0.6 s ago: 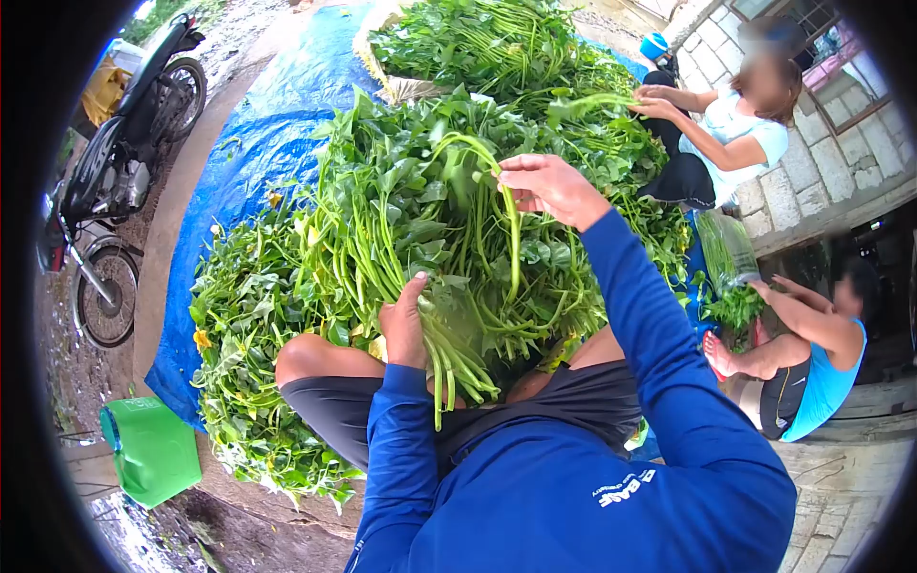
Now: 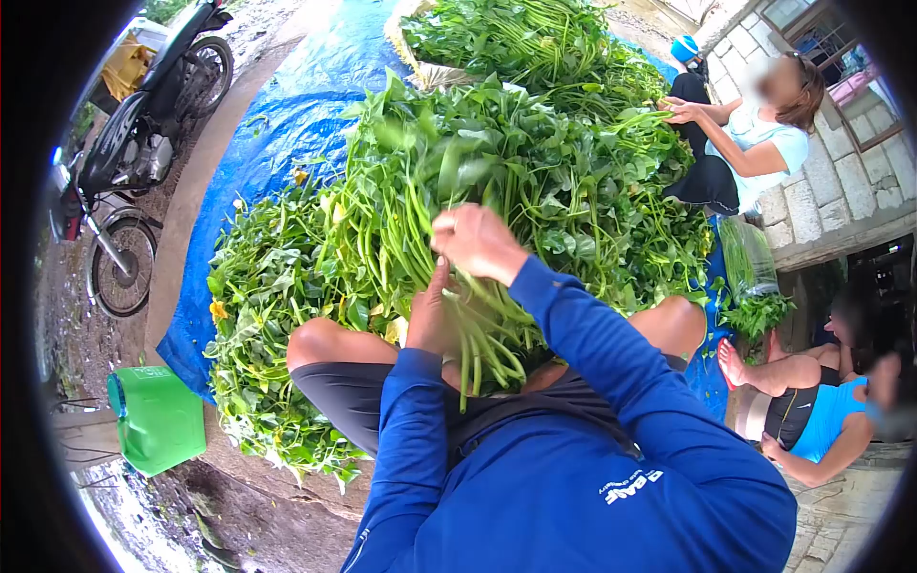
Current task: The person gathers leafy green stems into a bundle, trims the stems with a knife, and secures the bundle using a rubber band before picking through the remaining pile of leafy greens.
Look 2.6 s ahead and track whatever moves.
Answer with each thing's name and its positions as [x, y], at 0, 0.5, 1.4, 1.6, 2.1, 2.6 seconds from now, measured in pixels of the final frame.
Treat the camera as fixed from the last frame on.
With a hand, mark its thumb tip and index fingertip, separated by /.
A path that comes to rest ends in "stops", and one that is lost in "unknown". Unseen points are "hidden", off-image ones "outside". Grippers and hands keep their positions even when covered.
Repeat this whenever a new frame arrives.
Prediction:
bundle of leafy green stems: [405, 244] [405, 251] [421, 251] [428, 244] [399, 239] [304, 260]
left hand: [443, 263]/[454, 277] [439, 268]/[447, 272] [443, 271]/[446, 285] [439, 266]/[439, 278] [415, 253]/[410, 267] [327, 271]/[328, 287]
right hand: [438, 240]/[445, 241] [426, 262]/[425, 259] [452, 325]/[455, 316] [450, 331]/[457, 324] [532, 275]/[534, 274] [474, 260]/[474, 258]

